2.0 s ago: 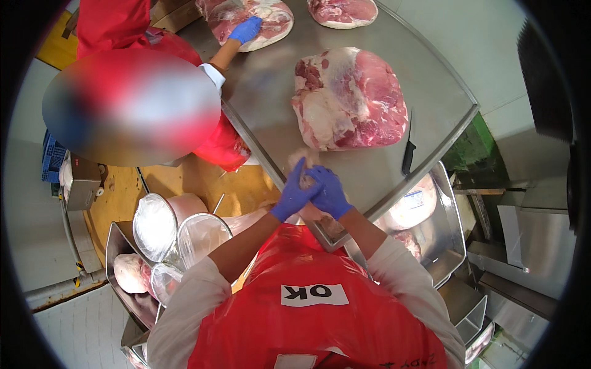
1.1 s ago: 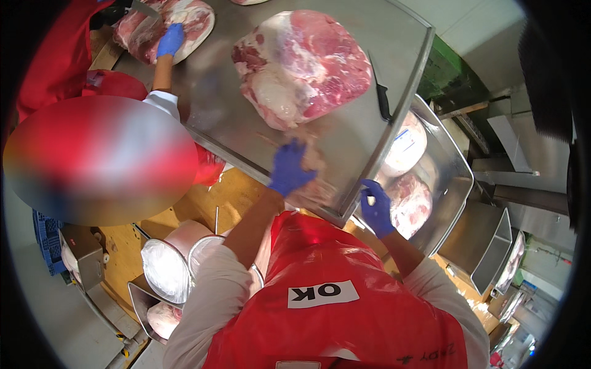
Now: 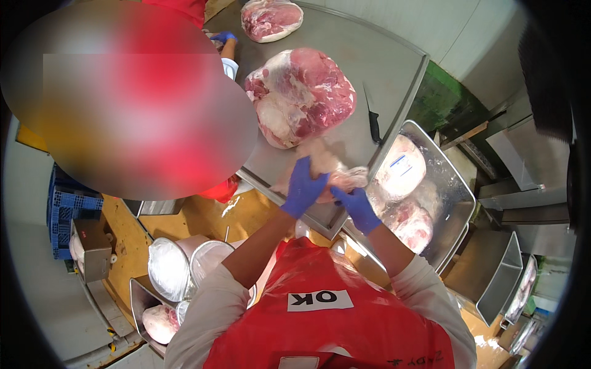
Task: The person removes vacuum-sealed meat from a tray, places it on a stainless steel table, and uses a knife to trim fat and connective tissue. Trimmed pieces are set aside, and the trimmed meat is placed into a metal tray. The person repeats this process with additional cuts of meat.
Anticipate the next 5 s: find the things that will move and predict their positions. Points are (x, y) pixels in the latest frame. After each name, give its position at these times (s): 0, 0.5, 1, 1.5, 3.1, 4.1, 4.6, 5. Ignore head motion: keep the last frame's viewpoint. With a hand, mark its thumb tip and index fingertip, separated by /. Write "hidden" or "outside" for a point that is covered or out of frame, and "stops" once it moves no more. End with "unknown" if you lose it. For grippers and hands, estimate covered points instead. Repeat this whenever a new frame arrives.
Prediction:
crumpled clear plastic bag: (328, 173) (311, 171) (346, 145) (339, 209) (317, 191) (367, 172) (259, 154) (244, 135)
left hand: (328, 177)/(310, 158) (321, 174)/(297, 165) (335, 187)/(332, 172) (334, 224)/(327, 210) (323, 199)/(314, 176) (371, 177)/(365, 162) (261, 152)/(253, 140) (251, 139)/(238, 130)
right hand: (336, 192)/(338, 182) (309, 188)/(321, 163) (341, 157)/(343, 136) (331, 214)/(328, 208) (382, 223)/(380, 219) (394, 273)/(393, 271) (397, 250)/(397, 248) (398, 264)/(398, 263)

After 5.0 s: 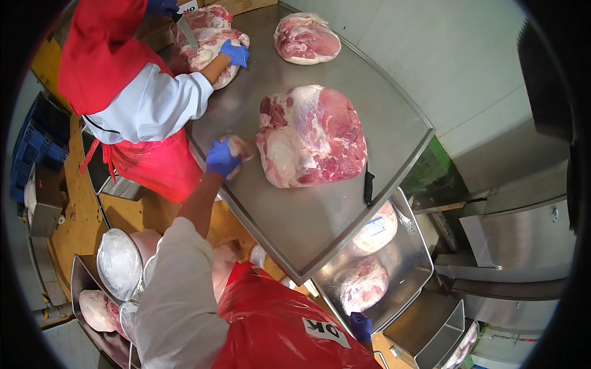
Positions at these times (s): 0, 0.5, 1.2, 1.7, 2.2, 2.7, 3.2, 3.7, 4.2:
crumpled clear plastic bag: (235, 152) (310, 239) (344, 194) (342, 258) (257, 190) (330, 262) (343, 218) (321, 235) (323, 268)
left hand: (240, 159)/(229, 144) (315, 250)/(309, 229) (349, 204)/(347, 185) (342, 258)/(342, 247) (258, 199)/(257, 180) (339, 279)/(346, 262) (345, 221)/(345, 205) (318, 245)/(328, 234) (327, 265)/(326, 259)
right hand: (352, 314)/(351, 313) (342, 310)/(341, 308) (342, 334)/(342, 333) (339, 318)/(339, 317) (352, 319)/(351, 316) (339, 324)/(339, 323) (338, 333)/(337, 332) (326, 343)/(326, 342) (336, 327)/(334, 326)

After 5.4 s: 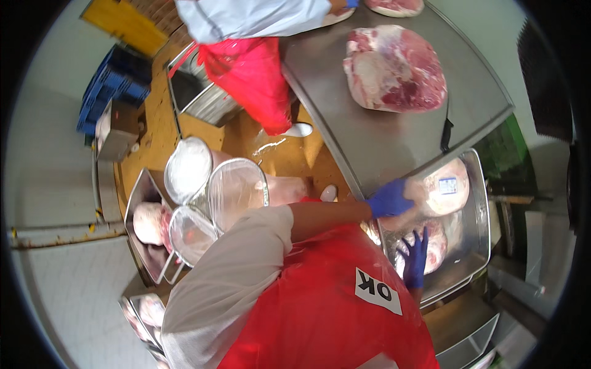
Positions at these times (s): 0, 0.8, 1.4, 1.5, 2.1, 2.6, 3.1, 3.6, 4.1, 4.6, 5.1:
crumpled clear plastic bag: (408, 201) (458, 198) (249, 185) (236, 199) hidden hidden hidden hidden hidden hidden hidden
large unwrapped pork leg: (394, 69) (394, 69) (394, 69) (394, 69) (394, 69) (390, 77) (392, 78) (399, 86) (419, 147) (421, 321) outside
left hand: (411, 201)/(413, 194) (467, 195)/(467, 189) (250, 177)/(245, 175) (234, 188)/(228, 185) (301, 125)/(296, 122) (339, 43)/(351, 50) (344, 38)/(356, 48) (352, 33)/(361, 44) (388, 64)/(392, 78) (465, 256)/(455, 259) (426, 364)/(422, 358)
right hand: (417, 239)/(423, 229) (474, 198)/(471, 193) (425, 248)/(422, 250) (428, 238)/(424, 240) (424, 177)/(424, 173) (438, 94)/(437, 98) (439, 105)/(431, 100) (449, 126)/(443, 123) (451, 217)/(449, 211) outside outside

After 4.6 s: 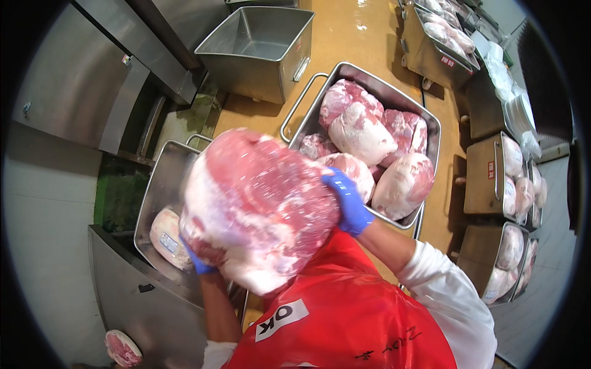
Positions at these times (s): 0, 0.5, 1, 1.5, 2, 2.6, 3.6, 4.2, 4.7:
large unwrapped pork leg: (259, 208) (365, 131) (328, 128) (333, 131) stops
left hand: (191, 234)/(204, 222) (290, 107)/(294, 109) (230, 223)/(221, 220) (254, 242)/(249, 238) (338, 194)/(331, 181) (425, 205)/(420, 191) (552, 196)/(552, 200) (569, 174)/(567, 177) (523, 144)/(518, 128)
right hand: (325, 179)/(318, 173) (404, 139)/(411, 132) (303, 147)/(309, 124) (386, 277)/(389, 278) (404, 277)/(406, 277) (421, 288)/(419, 289) (464, 234)/(462, 238) (476, 194)/(475, 195) (472, 173)/(471, 177)

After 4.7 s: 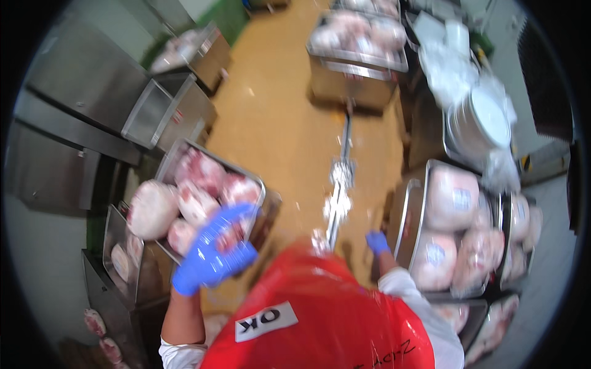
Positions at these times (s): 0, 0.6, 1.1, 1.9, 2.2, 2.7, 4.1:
left hand: (248, 258)/(247, 221) (223, 329)/(222, 328) (242, 321)/(236, 319) (228, 338)/(228, 336) (226, 345)/(226, 345) (206, 345)/(208, 345) (151, 269)/(159, 267)
right hand: (366, 237)/(369, 241) (378, 271)/(381, 273) (357, 221)/(358, 224) (259, 246)/(264, 244) (202, 267)/(204, 263) (191, 272)/(195, 268) (139, 234)/(145, 224)

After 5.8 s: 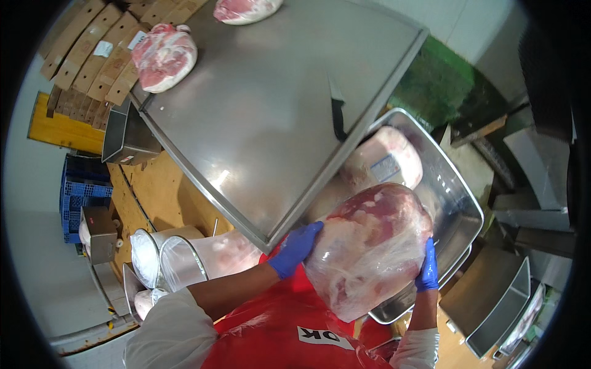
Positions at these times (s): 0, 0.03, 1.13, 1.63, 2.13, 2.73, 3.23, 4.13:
vacuum-sealed pork leg: (369, 247) (365, 245) (217, 147) (191, 161) (191, 169) (209, 162) (217, 158) (211, 185)
left hand: (315, 223)/(320, 229) (309, 219)/(314, 224) (189, 165)/(189, 167) (209, 219)/(212, 225) (231, 233)/(231, 217) (256, 244)/(259, 235) (210, 215)/(207, 198) (235, 223)/(214, 193)
right hand: (429, 239)/(419, 231) (429, 236)/(419, 228) (256, 119)/(282, 106) (221, 207)/(215, 191) (262, 253)/(268, 249) (269, 140)/(275, 150) (288, 109)/(284, 115) (228, 192)/(223, 188)

